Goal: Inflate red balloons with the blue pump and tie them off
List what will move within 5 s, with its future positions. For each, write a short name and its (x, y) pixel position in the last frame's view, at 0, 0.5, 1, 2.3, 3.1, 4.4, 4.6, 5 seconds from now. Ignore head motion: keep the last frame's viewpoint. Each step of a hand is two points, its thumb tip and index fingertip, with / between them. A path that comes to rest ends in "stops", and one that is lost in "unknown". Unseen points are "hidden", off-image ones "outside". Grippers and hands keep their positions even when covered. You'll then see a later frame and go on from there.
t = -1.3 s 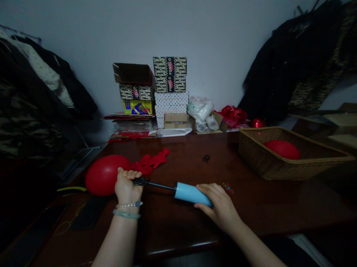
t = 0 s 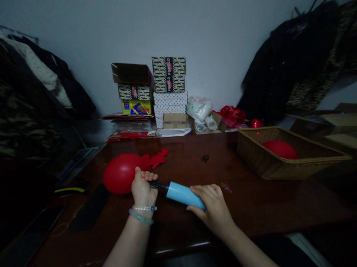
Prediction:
red balloon: (123, 174) (103, 180) (117, 176) (103, 178) hidden (104, 179) (121, 174) (125, 174)
left hand: (139, 166)/(142, 176) (122, 168)/(124, 176) (135, 168)/(137, 178) (120, 166)/(123, 177) unknown
right hand: (189, 207)/(190, 190) (198, 202)/(197, 185) (195, 204)/(195, 188) (197, 202)/(197, 186) (190, 208)/(193, 192) (195, 204)/(196, 187) (193, 206)/(194, 189) (189, 210)/(191, 192)

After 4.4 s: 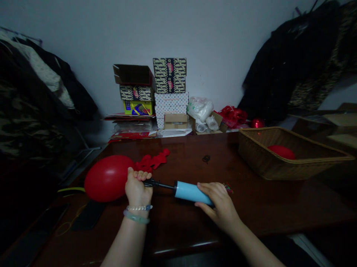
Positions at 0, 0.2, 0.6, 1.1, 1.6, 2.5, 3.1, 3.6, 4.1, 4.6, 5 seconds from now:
red balloon: (109, 178) (126, 173) (129, 174) (107, 174) (112, 174) (116, 176) (107, 181) (126, 177) (120, 175) (101, 181) (112, 179)
left hand: (132, 166)/(135, 177) (139, 165)/(143, 177) (144, 166)/(147, 177) (125, 166)/(125, 176) (129, 167)/(129, 177) (132, 167)/(134, 176) (126, 169)/(126, 177) (141, 166)/(145, 178) (140, 166)/(143, 177) (122, 168)/(123, 177) (131, 168)/(132, 177)
right hand: (198, 203)/(198, 186) (196, 205)/(197, 188) (192, 209)/(194, 191) (198, 205)/(198, 187) (197, 204)/(197, 190) (197, 200)/(197, 187) (202, 198)/(202, 187) (197, 201)/(198, 189) (194, 203)/(194, 190) (200, 199)/(199, 186) (199, 201)/(198, 188)

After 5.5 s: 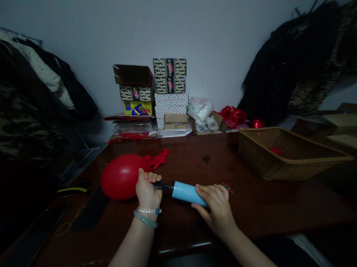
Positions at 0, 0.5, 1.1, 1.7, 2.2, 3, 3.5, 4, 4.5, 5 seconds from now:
red balloon: (124, 177) (114, 176) (106, 180) (126, 177) (113, 173) (105, 180) (121, 176) (109, 174) (104, 179) (124, 178)
left hand: (142, 167)/(146, 178) (134, 166)/(137, 176) (124, 167)/(125, 177) (142, 167)/(146, 178) (132, 165)/(134, 176) (126, 167)/(128, 177) (139, 165)/(146, 178) (129, 165)/(132, 176) (123, 167)/(126, 178) (142, 166)/(147, 178)

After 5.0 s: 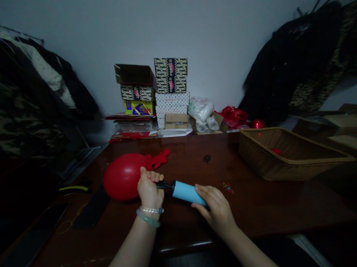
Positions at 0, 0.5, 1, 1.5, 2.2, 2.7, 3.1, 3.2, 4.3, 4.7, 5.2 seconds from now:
red balloon: (126, 177) (113, 171) (105, 176) (119, 175) (115, 172) (101, 179) (117, 175) (122, 175) (104, 177) (120, 177) (109, 172)
left hand: (143, 165)/(148, 177) (132, 164)/(135, 174) (121, 164)/(126, 176) (137, 164)/(142, 176) (135, 163)/(140, 175) (123, 164)/(126, 175) (137, 165)/(142, 176) (140, 164)/(147, 177) (124, 166)/(128, 176) (138, 165)/(146, 178) (134, 163)/(141, 176)
right hand: (196, 204)/(196, 189) (197, 201)/(196, 186) (200, 199)/(199, 185) (197, 202)/(197, 188) (194, 203)/(194, 187) (201, 198)/(199, 184) (197, 202)/(196, 188) (195, 203)/(196, 189) (200, 200)/(199, 186) (196, 203)/(196, 189) (194, 202)/(193, 185)

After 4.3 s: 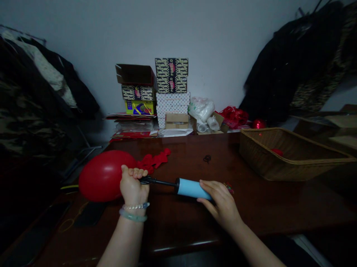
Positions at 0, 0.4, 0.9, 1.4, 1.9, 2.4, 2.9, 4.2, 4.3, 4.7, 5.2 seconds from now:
red balloon: (107, 176) (122, 176) (111, 171) (102, 180) (119, 179) (118, 174) (100, 179) (113, 178) (108, 180) (105, 179) (120, 176)
left hand: (126, 165)/(130, 175) (140, 164)/(147, 176) (136, 162)/(143, 175) (123, 164)/(129, 175) (138, 164)/(145, 177) (138, 163)/(145, 175) (122, 164)/(127, 174) (131, 165)/(136, 175) (125, 164)/(131, 175) (123, 164)/(128, 176) (140, 164)/(146, 177)

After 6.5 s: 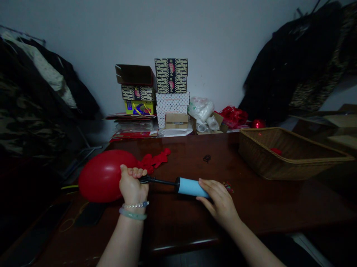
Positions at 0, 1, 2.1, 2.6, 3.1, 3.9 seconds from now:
red balloon: (108, 176) (115, 173) (110, 176) (126, 169) (106, 172) (113, 172)
left hand: (123, 163)/(130, 175) (138, 162)/(145, 174) (134, 163)/(140, 175) (144, 162)/(152, 176) (127, 162)/(134, 174) (136, 163)/(142, 175)

